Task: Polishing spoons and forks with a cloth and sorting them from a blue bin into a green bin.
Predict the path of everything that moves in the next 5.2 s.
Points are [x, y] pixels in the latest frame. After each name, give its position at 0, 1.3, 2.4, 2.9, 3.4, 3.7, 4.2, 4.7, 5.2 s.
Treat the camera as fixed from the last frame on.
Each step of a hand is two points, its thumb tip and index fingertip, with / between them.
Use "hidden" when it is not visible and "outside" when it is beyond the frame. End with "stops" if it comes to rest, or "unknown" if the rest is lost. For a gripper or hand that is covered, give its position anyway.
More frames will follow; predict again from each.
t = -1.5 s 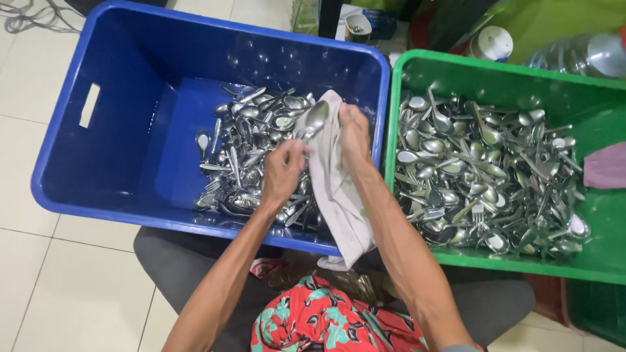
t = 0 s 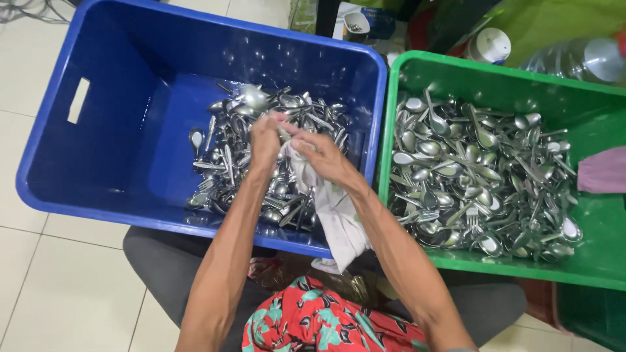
white patterned cloth: [335, 210] [339, 211] [369, 198] [420, 291] [351, 231] [403, 212] [526, 280] [581, 299] [366, 176]
steel spoon: [258, 101] [283, 109] hidden hidden hidden hidden hidden hidden hidden
left hand: [272, 115]/[287, 116] [291, 133]/[298, 131] [359, 170]/[376, 170] [196, 140]/[203, 152] [140, 4]/outside [216, 19]/[233, 75] [460, 320]/[460, 259] [563, 346]/[583, 311] [334, 175]/[336, 187]
right hand: [296, 144]/[291, 142] [303, 142]/[310, 128] [374, 214]/[377, 189] [494, 290]/[507, 230] [599, 328]/[551, 306] outside/[605, 212] outside/[596, 267] [559, 333]/[550, 284] [400, 60]/[369, 71]

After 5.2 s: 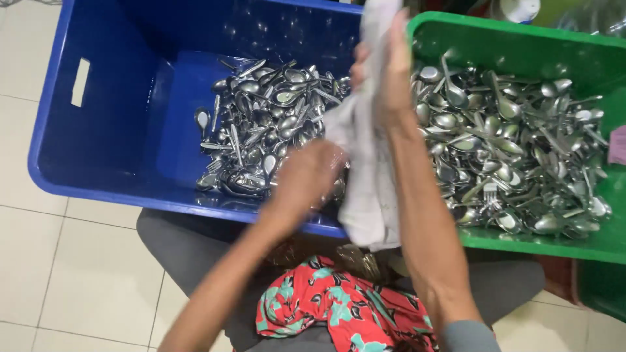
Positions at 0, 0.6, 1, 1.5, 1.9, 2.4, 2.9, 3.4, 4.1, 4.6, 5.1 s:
white patterned cloth: [368, 156] [353, 174] [353, 178] [366, 181] [369, 174] [364, 175] [355, 178] [352, 177] [357, 183] [362, 181] [361, 178]
steel spoon: hidden hidden hidden [279, 89] [286, 88] [281, 97] [284, 100] [289, 73] [269, 83] [305, 90] [309, 112]
left hand: [334, 155]/[336, 168] [269, 101]/[258, 98] [249, 86]/[249, 81] [270, 93]/[272, 100] [280, 96]/[286, 101] [258, 91]/[267, 95] [282, 105]/[281, 108] [299, 112]/[299, 118] [293, 95]/[301, 107] [298, 117]/[308, 130] [301, 125]/[310, 139]
right hand: [405, 26]/[371, 41] [342, 66]/[341, 71] [334, 71]/[335, 69] [308, 90]/[312, 82] [308, 91]/[309, 89] [338, 82]/[343, 79] [297, 121]/[300, 106] [320, 105]/[319, 106] [309, 119]/[308, 119] [305, 96]/[308, 95] [311, 90]/[312, 96]

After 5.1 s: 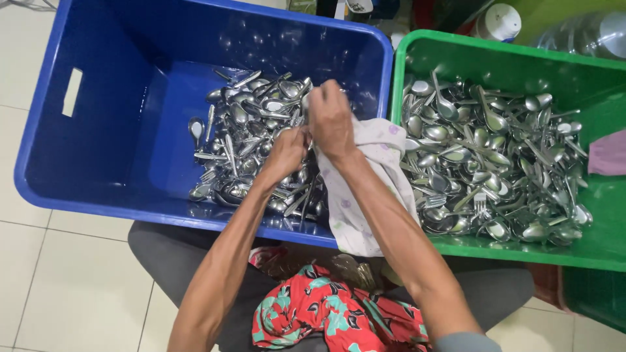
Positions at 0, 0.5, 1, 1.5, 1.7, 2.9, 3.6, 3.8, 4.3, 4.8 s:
steel spoon: [307, 122] [301, 106] [295, 109] [312, 109] [311, 108] [291, 113] [284, 117] [292, 114] [278, 113] [305, 133]
left hand: [299, 134]/[308, 148] [292, 124]/[304, 138] [295, 118]/[307, 128] [307, 126]/[307, 135] [308, 127]/[308, 136] [288, 95]/[295, 79] [265, 81]/[294, 76] [274, 87]/[295, 83] [264, 90]/[275, 84] [299, 103]/[318, 98]
right hand: [309, 101]/[311, 106] [325, 91]/[324, 95] [318, 104]/[317, 106] [322, 90]/[320, 92] [314, 95]/[313, 96] [322, 98]/[315, 101] [309, 112]/[304, 105] [290, 131]/[287, 126] [291, 126]/[289, 119] [309, 109]/[311, 101]

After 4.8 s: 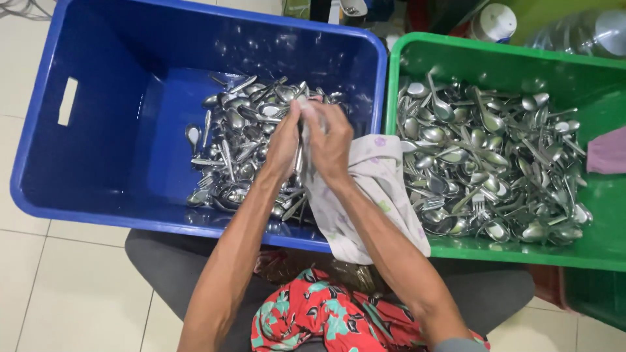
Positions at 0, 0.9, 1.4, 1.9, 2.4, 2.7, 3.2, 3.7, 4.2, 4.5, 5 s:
white patterned cloth: [362, 196] [369, 192] [368, 197] [375, 197] [373, 197] [369, 192] [358, 187] [348, 182] [359, 188] stops
steel spoon: [299, 137] [284, 104] hidden hidden hidden hidden hidden hidden hidden hidden hidden
steel spoon: hidden hidden hidden hidden hidden hidden [237, 123] [283, 96] [287, 117] [285, 119] [297, 98]
left hand: [293, 107]/[311, 102] [271, 93]/[277, 75] [380, 55]/[379, 17] [294, 121]/[289, 118] [281, 109]/[283, 99] [245, 156]/[244, 159] [253, 140]/[254, 144] [260, 133]/[270, 138] [273, 135]/[279, 145] [273, 134]/[279, 144] [268, 134]/[276, 144]
right hand: [303, 113]/[304, 105] [291, 133]/[285, 130] [290, 180]/[288, 174] [289, 200]/[290, 191] [290, 196]/[293, 189] [290, 179]/[296, 164] [320, 110]/[330, 112] [316, 104]/[309, 101] [308, 93]/[309, 93] [305, 97]/[306, 96] [292, 108]/[292, 105]

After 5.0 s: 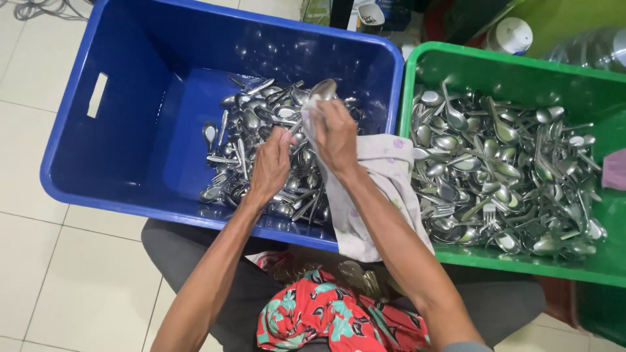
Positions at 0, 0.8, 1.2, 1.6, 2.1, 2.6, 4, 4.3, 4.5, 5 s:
white patterned cloth: [370, 194] [362, 188] [366, 190] [356, 184] [357, 185] [360, 191] [366, 196] [361, 195] [379, 194] [377, 186]
steel spoon: [317, 100] [319, 95] [309, 86] [326, 101] [314, 87] [318, 81] [340, 102] [378, 80] [313, 133] [308, 164]
left hand: [286, 134]/[293, 144] [287, 131]/[294, 143] [285, 131]/[293, 148] [292, 138]/[294, 157] [288, 131]/[293, 148] [293, 124]/[298, 129] [312, 140]/[318, 154] [304, 138]/[310, 152] [287, 126]/[302, 132] [291, 125]/[300, 133]
right hand: [311, 109]/[312, 107] [322, 105]/[314, 102] [309, 135]/[297, 111] [336, 113]/[332, 91] [329, 119]/[323, 94] [317, 112]/[313, 116] [346, 90]/[343, 107] [400, 69]/[391, 78] [317, 126]/[317, 132] [323, 182]/[324, 183]

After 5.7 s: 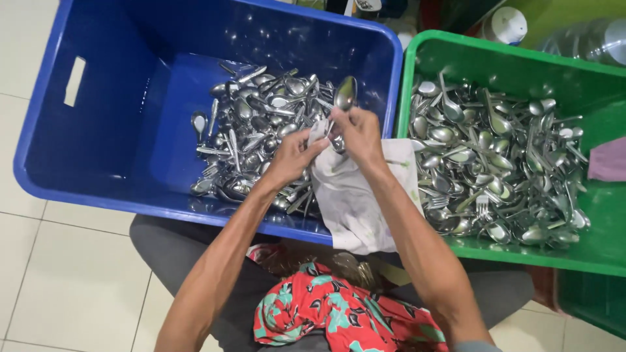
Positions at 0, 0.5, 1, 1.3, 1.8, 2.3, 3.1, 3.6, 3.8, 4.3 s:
white patterned cloth: [362, 194] [359, 193] [351, 190] [356, 191] [352, 188] [354, 187] [364, 188] [366, 188] [366, 186] [347, 157]
steel spoon: [343, 102] [319, 120] [325, 119] [306, 125] [348, 102] [283, 103] [317, 115] [266, 94] [230, 59] hidden
left hand: [329, 143]/[331, 145] [312, 123]/[309, 124] [296, 120]/[301, 116] [295, 122]/[304, 121] [303, 119]/[307, 109] [286, 116]/[295, 119] [314, 127]/[319, 157] [247, 72]/[267, 83] [220, 34]/[243, 40] [316, 149]/[312, 114]
right hand: [336, 110]/[335, 130] [327, 133]/[322, 124] [339, 149]/[336, 140] [328, 143]/[332, 140] [359, 134]/[356, 135] [321, 147]/[322, 130] [308, 117]/[308, 124] [298, 133]/[297, 147] [284, 153]/[281, 148] [366, 98]/[345, 83]

